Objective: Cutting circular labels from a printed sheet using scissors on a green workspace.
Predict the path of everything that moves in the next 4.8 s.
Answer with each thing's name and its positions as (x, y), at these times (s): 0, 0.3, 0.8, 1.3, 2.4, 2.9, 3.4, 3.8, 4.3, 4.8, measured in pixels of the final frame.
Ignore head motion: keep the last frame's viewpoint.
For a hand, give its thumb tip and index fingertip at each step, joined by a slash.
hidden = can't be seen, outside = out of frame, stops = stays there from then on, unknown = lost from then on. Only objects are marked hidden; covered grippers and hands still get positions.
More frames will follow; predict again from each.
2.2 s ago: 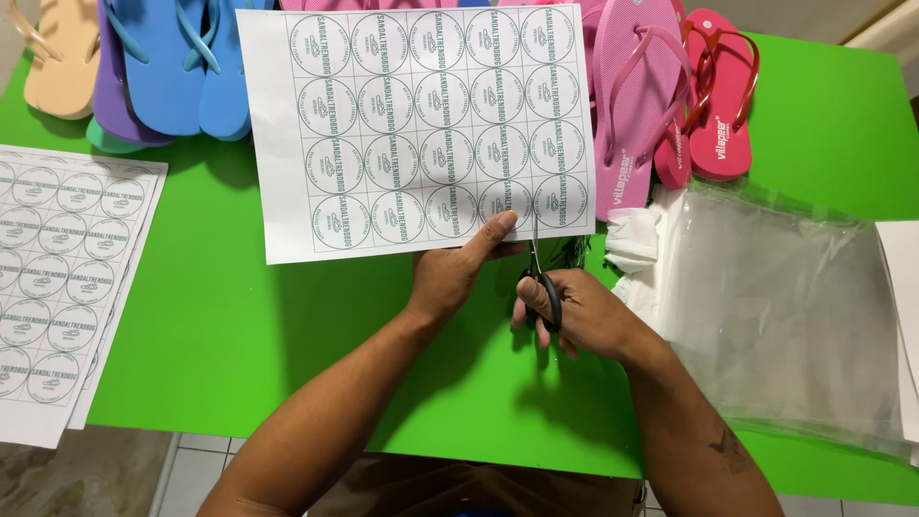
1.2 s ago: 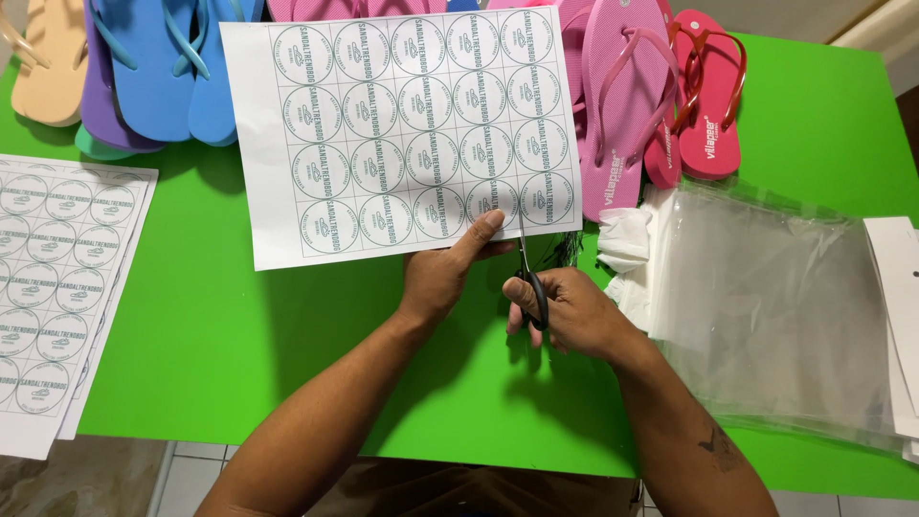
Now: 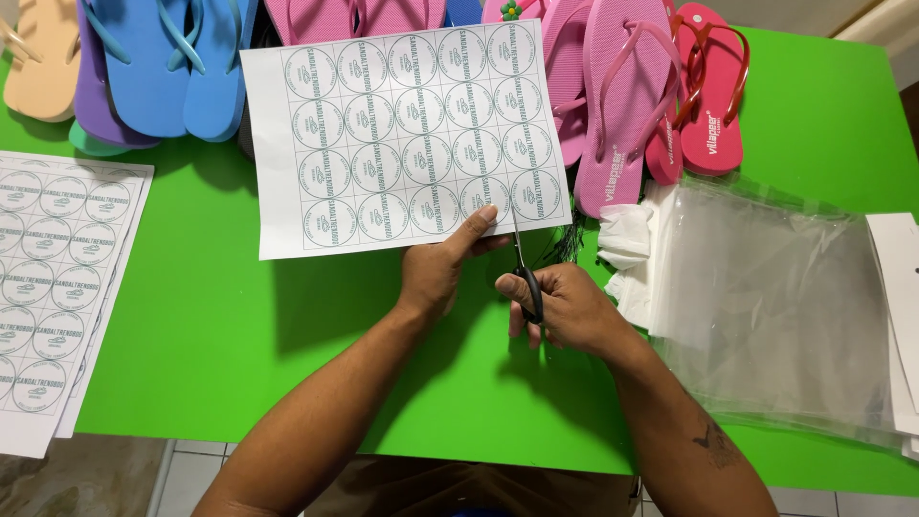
white sheet of circular labels: (406, 141) (412, 141) (410, 141) (416, 152) (416, 153) (413, 153) (412, 151) (410, 153) (405, 156) (412, 159)
left hand: (494, 225)/(480, 210) (489, 213)/(471, 202) (491, 218)/(472, 208) (503, 232)/(477, 213) (501, 231)/(477, 210) (501, 229)/(479, 211) (483, 216)/(461, 199) (485, 218)/(463, 201) (484, 224)/(461, 205) (498, 249)/(478, 222)

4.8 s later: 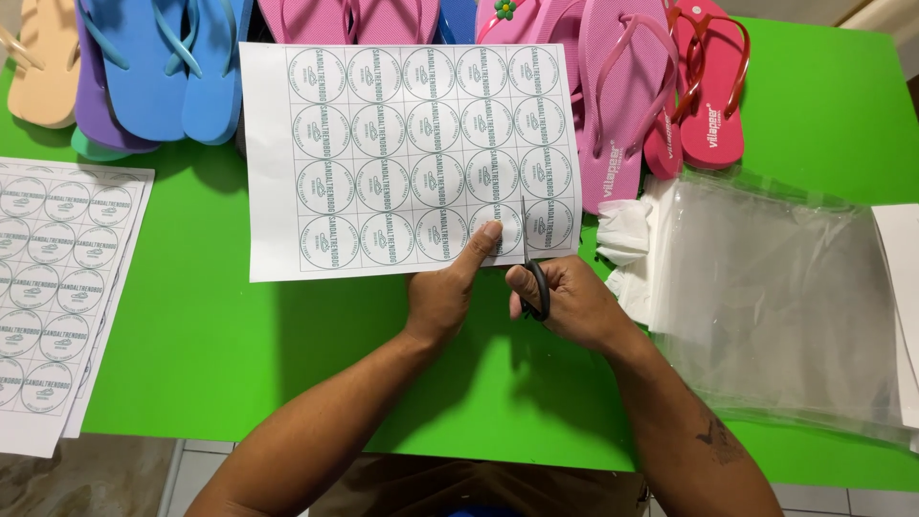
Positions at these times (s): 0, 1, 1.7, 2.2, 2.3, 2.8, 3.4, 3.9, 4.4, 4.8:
black-handled scissors: (528, 264) (524, 264) (523, 261) (525, 254) (528, 251) (526, 251) (525, 251) (525, 251) (525, 250) (528, 224)
left hand: (499, 247)/(479, 220) (496, 239)/(474, 212) (495, 239)/(474, 217) (491, 241)/(481, 260) (493, 241)/(481, 269) (495, 237)/(481, 262) (493, 244)/(480, 263) (489, 244)/(478, 263) (491, 241)/(478, 260) (499, 219)/(486, 248)
right hand: (504, 266)/(510, 313) (499, 265)/(509, 315) (498, 265)/(510, 314) (500, 254)/(508, 303) (503, 251)/(509, 303) (503, 247)/(509, 299) (502, 249)/(510, 302) (501, 252)/(511, 303) (500, 252)/(512, 302) (500, 221)/(526, 279)

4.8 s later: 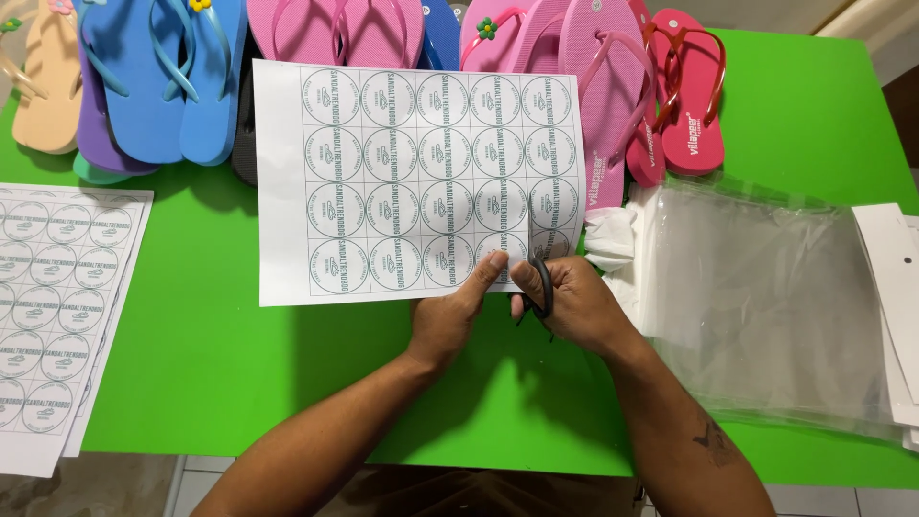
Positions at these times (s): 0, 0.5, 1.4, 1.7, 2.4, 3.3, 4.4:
white sheet of circular labels: (421, 181) (421, 187) (442, 202) (443, 201) (453, 204) stops
black-handled scissors: (536, 261) (535, 269) (551, 290) (552, 290) (563, 289) stops
left hand: (508, 256)/(493, 284) (504, 268)/(487, 288) (516, 293)/(499, 309) (516, 290)/(499, 309) (528, 293)/(509, 299) (528, 305)/(507, 280) (528, 292)/(508, 293)
right hand: (508, 257)/(532, 317) (507, 262)/(538, 322) (526, 288)/(529, 343) (525, 288)/(528, 343) (534, 281)/(554, 345) (538, 281)/(571, 341) (536, 286)/(551, 338)

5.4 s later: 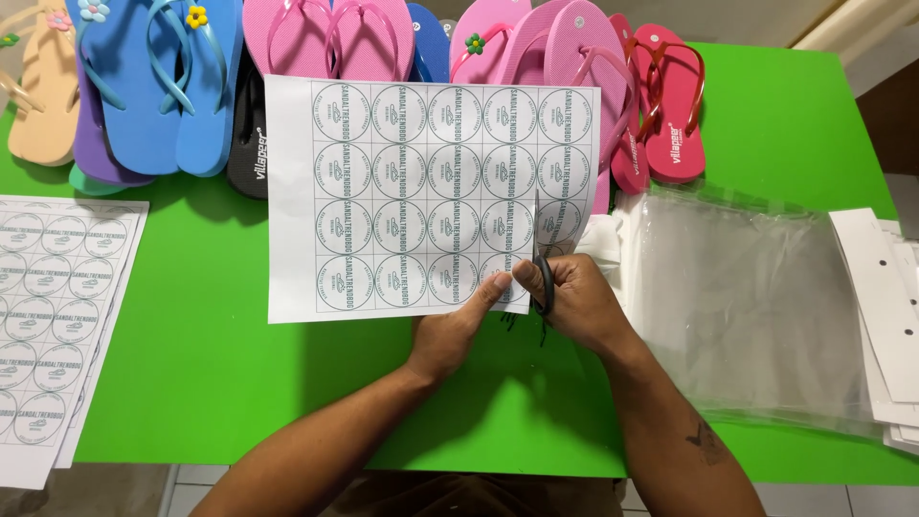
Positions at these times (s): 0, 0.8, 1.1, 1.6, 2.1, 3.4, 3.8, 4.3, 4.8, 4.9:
left hand: (503, 290)/(485, 260) (504, 283)/(490, 240) (504, 290)/(485, 252) (511, 283)/(491, 246) (510, 292)/(493, 254) (511, 296)/(502, 242) (515, 280)/(503, 253) (520, 276)/(502, 253) (516, 286)/(498, 250) (518, 288)/(498, 248)

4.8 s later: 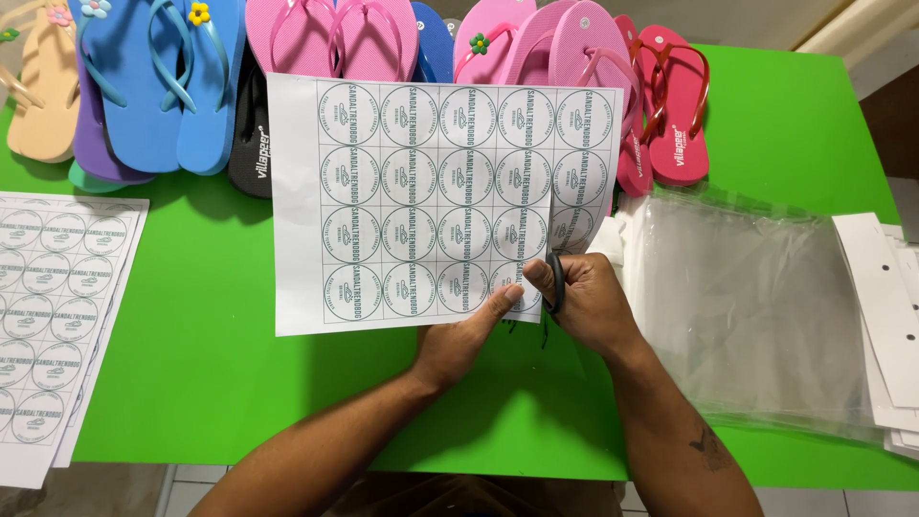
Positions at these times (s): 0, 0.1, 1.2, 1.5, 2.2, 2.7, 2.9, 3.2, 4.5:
white sheet of circular labels: (439, 203) (440, 203) (443, 201) (444, 200) (443, 203) (445, 205) (446, 205) (446, 205) (456, 212)
black-handled scissors: (551, 256) (552, 256) (559, 246) (560, 246) (559, 249) (559, 251) (559, 251) (559, 250) (571, 251)
left hand: (520, 289)/(501, 252) (521, 291)/(502, 250) (522, 285)/(499, 245) (523, 287)/(502, 246) (523, 292)/(508, 250) (524, 296)/(511, 253) (525, 298)/(513, 254) (525, 300)/(515, 256) (528, 311)/(528, 267)

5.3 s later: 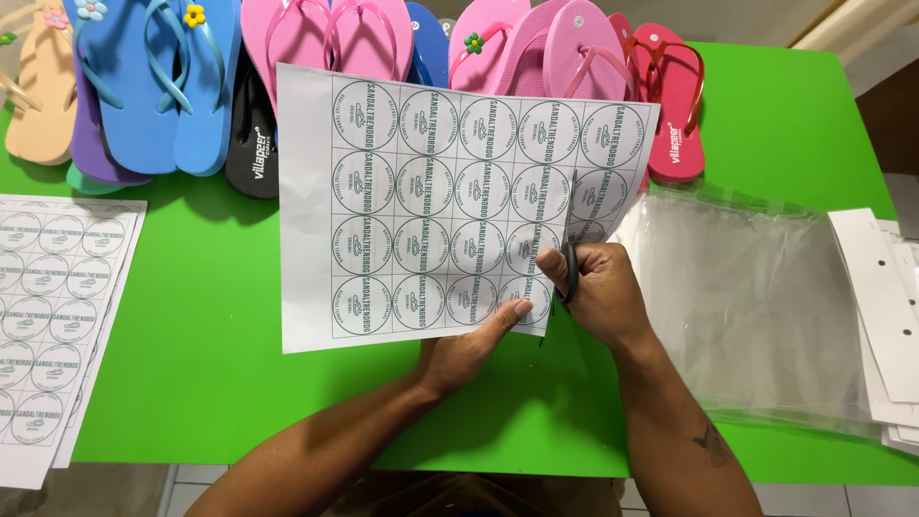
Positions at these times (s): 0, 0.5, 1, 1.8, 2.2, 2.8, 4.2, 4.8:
black-handled scissors: (569, 247) (568, 246) (573, 241) (575, 233) (574, 233) (575, 232) (586, 228) (585, 228)
left hand: (525, 309)/(531, 268) (524, 310)/(534, 272) (525, 311)/(538, 274) (518, 296)/(531, 251) (510, 308)/(535, 251) (510, 306)/(533, 248) (517, 321)/(537, 266) (519, 323)/(537, 273)
right hand: (537, 244)/(570, 295) (538, 246)/(571, 296) (543, 237)/(573, 290) (543, 226)/(578, 279) (544, 225)/(579, 279) (542, 227)/(577, 280) (557, 224)/(582, 277) (555, 220)/(582, 278)

